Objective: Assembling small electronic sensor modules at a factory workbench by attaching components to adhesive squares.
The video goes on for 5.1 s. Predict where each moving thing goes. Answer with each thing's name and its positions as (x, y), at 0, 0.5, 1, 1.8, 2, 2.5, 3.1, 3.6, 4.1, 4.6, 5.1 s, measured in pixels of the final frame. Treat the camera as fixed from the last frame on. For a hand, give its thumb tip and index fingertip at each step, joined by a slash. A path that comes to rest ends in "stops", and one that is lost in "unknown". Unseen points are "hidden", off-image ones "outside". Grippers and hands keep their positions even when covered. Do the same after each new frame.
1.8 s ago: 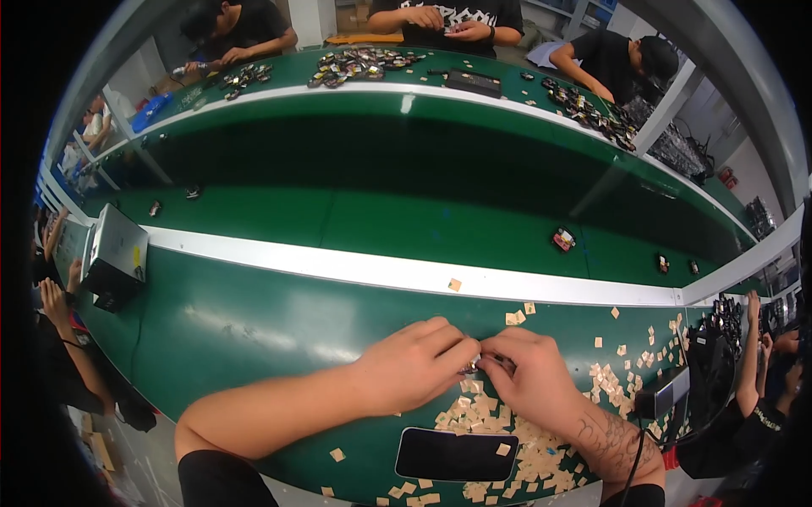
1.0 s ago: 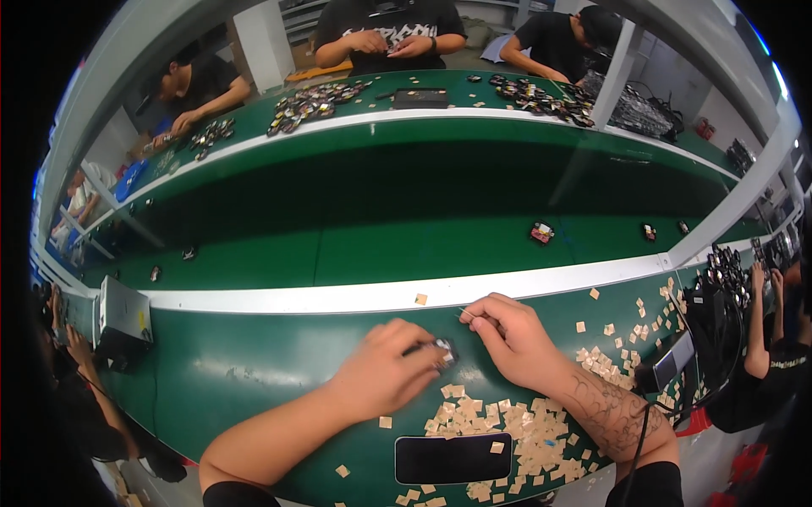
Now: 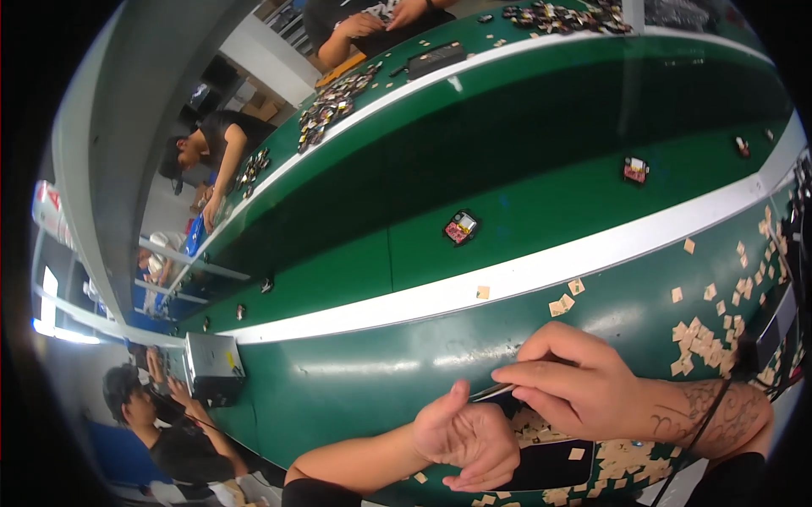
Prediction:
metal tweezers: (492, 390) (489, 393) (492, 400) (482, 416) (482, 415) (485, 416) stops
left hand: (456, 370)/(457, 478) (447, 380)/(441, 481) (444, 389)/(449, 469) (460, 427)/(470, 399) (463, 429)/(471, 399) (464, 435)/(472, 401) (464, 435)/(472, 407) (468, 432)/(471, 408) (472, 426)/(469, 408) (479, 428)/(472, 409) (471, 426)/(469, 408)
right hand: (514, 390)/(500, 372) (519, 391)/(507, 372) (510, 411)/(504, 395) (506, 426)/(501, 404) (509, 423)/(501, 402) (518, 417)/(501, 402) (518, 417)/(502, 401) (518, 418)/(501, 403) (518, 420)/(503, 402) (516, 414)/(505, 397) (519, 413)/(505, 396)

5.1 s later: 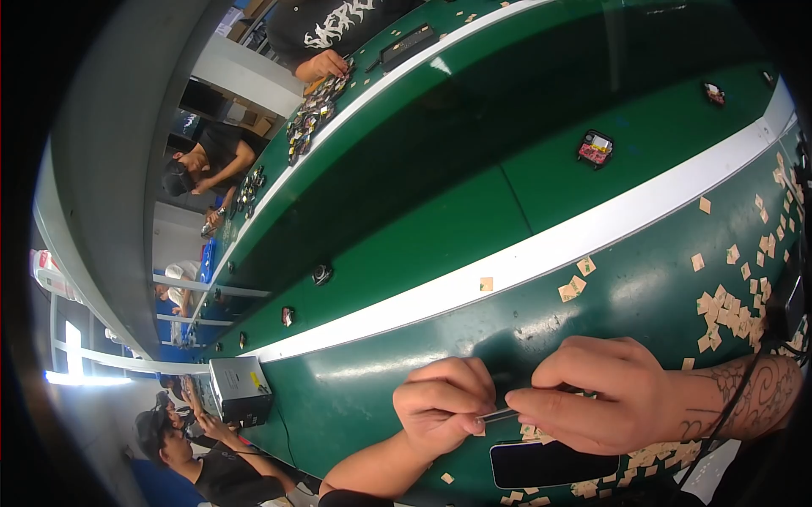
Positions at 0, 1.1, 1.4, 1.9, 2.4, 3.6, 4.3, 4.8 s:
metal tweezers: (500, 414) (498, 416) (498, 417) (505, 415) (511, 425) (509, 438) (515, 416) (518, 416)
left hand: (481, 430)/(481, 408) (486, 427)/(485, 410) (490, 429)/(487, 413) (490, 427)/(484, 405) (504, 423)/(484, 410) (502, 413)/(476, 400) (508, 420)/(489, 405) unknown
right hand: (533, 412)/(515, 396) (531, 417)/(513, 402) (532, 418)/(516, 403) (528, 413)/(518, 399) (532, 426)/(516, 414) (537, 426)/(523, 422) (536, 419)/(525, 408) (545, 416)/(528, 410)

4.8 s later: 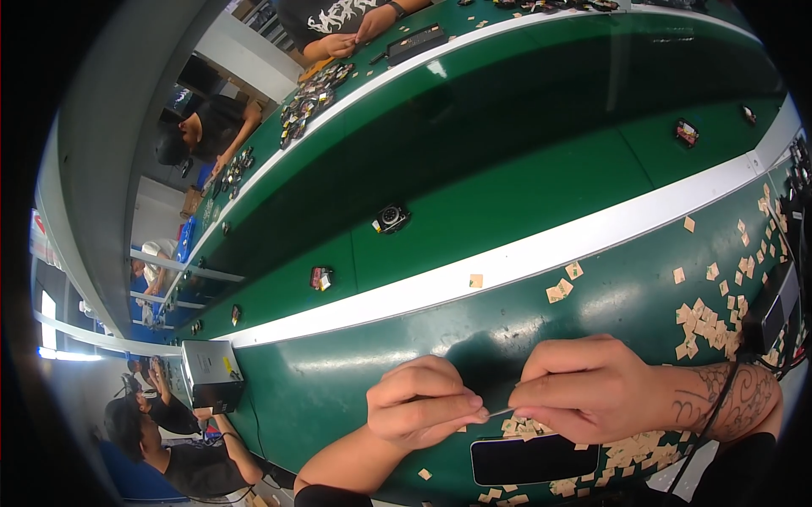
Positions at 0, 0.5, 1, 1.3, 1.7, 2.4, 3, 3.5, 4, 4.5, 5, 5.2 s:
metal tweezers: (502, 412) (505, 412) (525, 335) (523, 296) (529, 329) (532, 341) (560, 321) (540, 352) (578, 294) (551, 340) (559, 336) (558, 340)
black sensor module with red circuit board: (391, 219) (391, 219) (391, 219) (421, 201) (489, 326) (461, 369) (462, 370) (470, 382) (470, 383) (475, 384) (477, 377) (479, 378)
right hand: (528, 413)/(513, 406) (527, 412)/(518, 404) (527, 349)/(520, 335) (540, 301)/(531, 298) (530, 340)/(522, 338) (560, 350)/(527, 332) (545, 330)/(533, 305) (531, 356)/(527, 344) (565, 295)/(557, 284) (531, 349)/(525, 333) (545, 350)/(530, 336) (543, 354)/(527, 339)

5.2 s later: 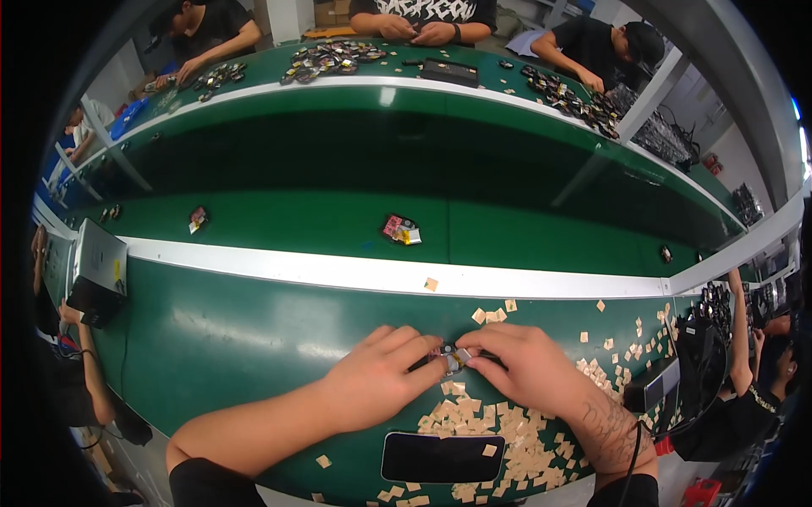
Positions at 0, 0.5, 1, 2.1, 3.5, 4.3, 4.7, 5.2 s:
metal tweezers: (487, 355) (478, 361) (477, 369) (482, 306) (474, 328) (472, 346) (504, 328) (499, 336)
black sensor module with red circuit board: (450, 359) (449, 361) (446, 366) (442, 351) (447, 326) (457, 343) (451, 337) (458, 344)
tan adhesive square: (478, 316) (478, 316) (478, 316) (478, 316) (478, 316) (478, 316) (482, 323) (478, 334)
left hand: (424, 382)/(444, 363) (432, 382)/(444, 356) (436, 382)/(446, 355) (417, 373)/(439, 357) (442, 349)/(456, 305) (450, 362)/(470, 312) (448, 359)/(461, 308) (443, 366)/(451, 346)
right hand: (471, 364)/(461, 347) (460, 366)/(452, 347) (459, 367)/(453, 354) (490, 313)/(480, 302) (488, 339)/(478, 332) (484, 355)/(483, 344) (486, 340)/(486, 321) (480, 342)/(465, 324)

